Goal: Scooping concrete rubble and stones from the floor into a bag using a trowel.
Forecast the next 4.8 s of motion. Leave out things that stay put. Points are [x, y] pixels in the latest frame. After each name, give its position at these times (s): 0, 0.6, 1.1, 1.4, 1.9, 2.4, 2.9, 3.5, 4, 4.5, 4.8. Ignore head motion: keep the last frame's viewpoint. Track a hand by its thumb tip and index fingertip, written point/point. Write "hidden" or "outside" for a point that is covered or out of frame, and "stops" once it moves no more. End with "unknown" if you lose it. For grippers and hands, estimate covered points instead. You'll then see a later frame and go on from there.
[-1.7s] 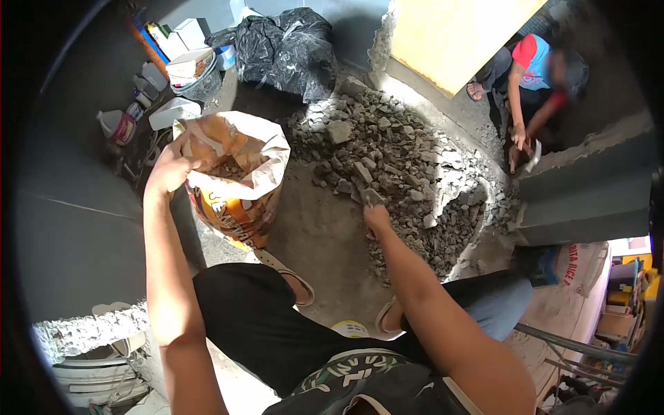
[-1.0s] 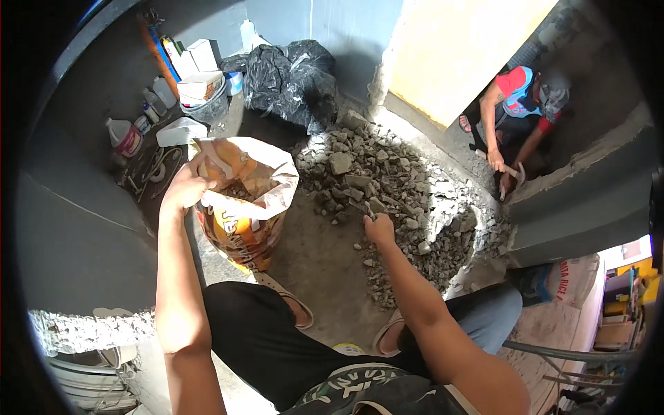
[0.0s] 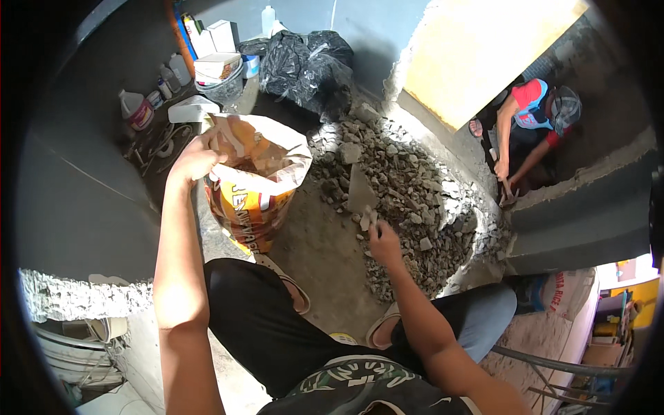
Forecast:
metal trowel with black handle: [361, 193] [349, 194] [345, 189] [350, 160] [291, 133] [329, 255] [372, 195] [370, 196] [347, 133] [293, 136] [346, 209]
left hand: [221, 157]/[219, 129] [221, 161]/[221, 127] [220, 160]/[221, 126] [220, 160]/[219, 127] [225, 155]/[229, 138] [222, 155]/[220, 124] [221, 159]/[223, 125] [222, 159]/[223, 128] [228, 153]/[230, 128] [221, 156]/[227, 127] [222, 154]/[221, 124]
right hand: [367, 226]/[374, 220] [352, 199]/[358, 205] [353, 195]/[361, 197] [367, 176]/[379, 173] [326, 167]/[334, 151] [350, 273]/[359, 276] [372, 199]/[379, 207] [373, 201]/[381, 209] [372, 155]/[385, 164] [329, 180]/[340, 171] [359, 234]/[367, 235]

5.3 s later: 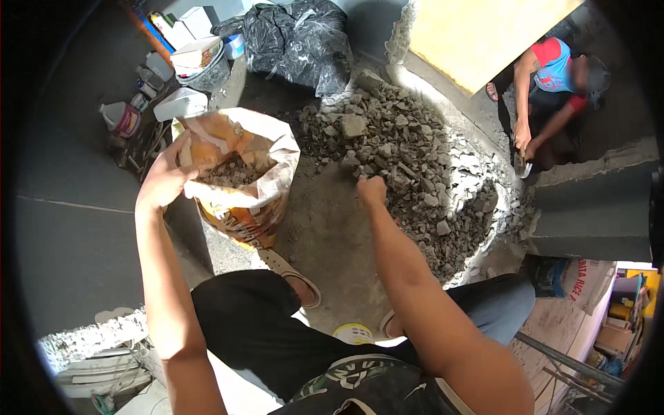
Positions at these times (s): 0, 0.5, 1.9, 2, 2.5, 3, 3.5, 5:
metal trowel with black handle: [359, 172] [370, 181] [346, 216] [340, 230] [385, 178] [387, 155] [269, 120] [388, 163]
right hand: [362, 175]/[370, 182] [369, 187]/[380, 189] [359, 245]/[369, 247] [353, 253]/[363, 257] [380, 182]/[387, 191] [391, 174]/[398, 181] [322, 170]/[336, 156] [393, 180]/[399, 185]

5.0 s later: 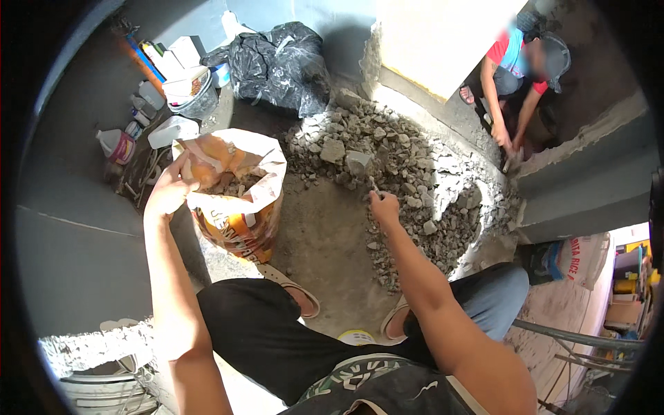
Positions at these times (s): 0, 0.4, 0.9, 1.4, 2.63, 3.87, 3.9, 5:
metal trowel with black handle: [365, 174] [319, 131] [317, 145] [358, 186] [330, 125] [351, 214] [351, 215] [310, 292]
orange and white sack: [236, 193] [231, 202] [228, 202] [237, 186] [228, 202] [225, 204] [222, 205] [233, 201]
right hand: [372, 189]/[379, 194] [344, 164]/[356, 168] [329, 202]/[341, 193] [368, 191]/[372, 202] [355, 148]/[366, 143] [360, 222]/[365, 239] [366, 223]/[370, 238] [329, 284]/[342, 290]

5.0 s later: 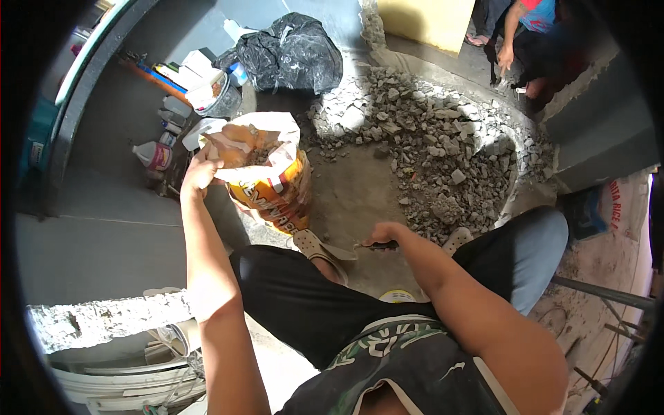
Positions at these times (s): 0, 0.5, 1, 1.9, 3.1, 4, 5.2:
metal trowel with black handle: [345, 251] [397, 175] [393, 192] [394, 161] [260, 136] [385, 138] [264, 124]
left hand: [219, 160]/[210, 140] [220, 158]/[210, 140] [218, 146]/[220, 147] [215, 157]/[216, 150] [224, 155]/[224, 146] [213, 168]/[211, 152] [226, 153]/[226, 144]
right hand: [363, 241]/[377, 246] [406, 195]/[413, 202] [400, 209]/[406, 223] [390, 163]/[395, 174] [293, 156]/[300, 148] [386, 143]/[392, 149] [313, 140]/[314, 130]

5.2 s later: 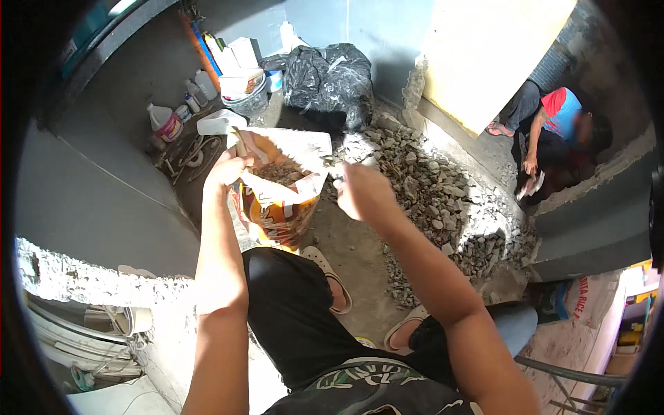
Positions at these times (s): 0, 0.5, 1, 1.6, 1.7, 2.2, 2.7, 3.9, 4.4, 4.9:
metal trowel with black handle: [306, 148] [358, 227] [367, 182] [373, 188] [379, 183] [327, 142] [354, 158] [328, 231] [353, 211] [331, 198]
orange and white sack: [278, 188] [275, 184] [274, 177] [274, 181] [277, 180] [276, 186] [271, 189] [270, 183] [271, 182] [263, 189]
large grey concrete chunk: [367, 165] [367, 165] [368, 160] [366, 169] [372, 164] [312, 122] hidden [248, 175] stops
left hand: [252, 158]/[254, 148] [241, 160]/[242, 147] [237, 168]/[238, 151] [238, 166]/[241, 147] [243, 162]/[246, 145] [245, 161]/[245, 148] [234, 163]/[235, 154] [226, 165]/[224, 153] [229, 165]/[226, 152] [221, 185]/[222, 187]
right hand: [347, 182]/[350, 173] [371, 246]/[378, 250] [372, 190]/[376, 200] [381, 196]/[383, 205] [388, 193]/[391, 201] [358, 163]/[368, 160] [375, 205]/[384, 195] [354, 233]/[356, 244] [370, 223]/[367, 233] [353, 213]/[359, 217]

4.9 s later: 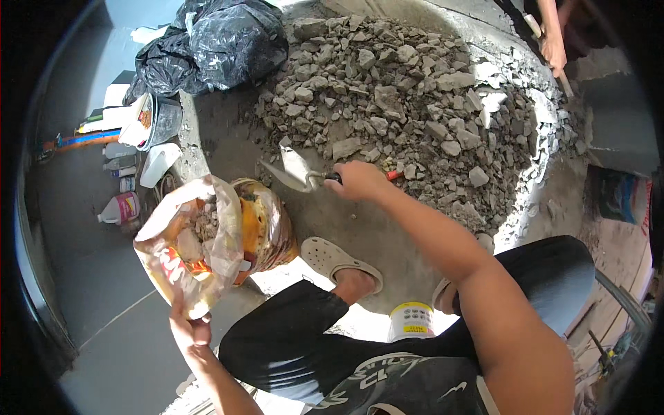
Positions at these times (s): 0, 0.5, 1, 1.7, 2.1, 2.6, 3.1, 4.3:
metal trowel with black handle: [294, 178] [286, 200] [297, 181] [299, 210] [292, 176] [237, 136] [339, 134] [353, 161]
orange and white sack: [213, 239] [216, 249] [210, 250] [207, 243] [201, 252] [202, 256] [199, 250] [198, 258]
large grey concrete chunk: [189, 243] hidden hidden hidden [185, 251] [185, 250] [183, 250] [183, 258]
left hand: [172, 287]/[178, 277] [172, 324]/[167, 318] [162, 319]/[164, 310] [166, 309]/[168, 304] [162, 314]/[164, 305] [160, 313]/[164, 299] [166, 308]/[167, 300] [171, 299]/[168, 289]
right hand: [330, 180]/[343, 175] [304, 197]/[319, 194] [318, 185]/[333, 184] [326, 210]/[341, 204] [313, 186]/[328, 183] [252, 144]/[265, 142] [351, 142]/[359, 153] [371, 179]/[385, 180]

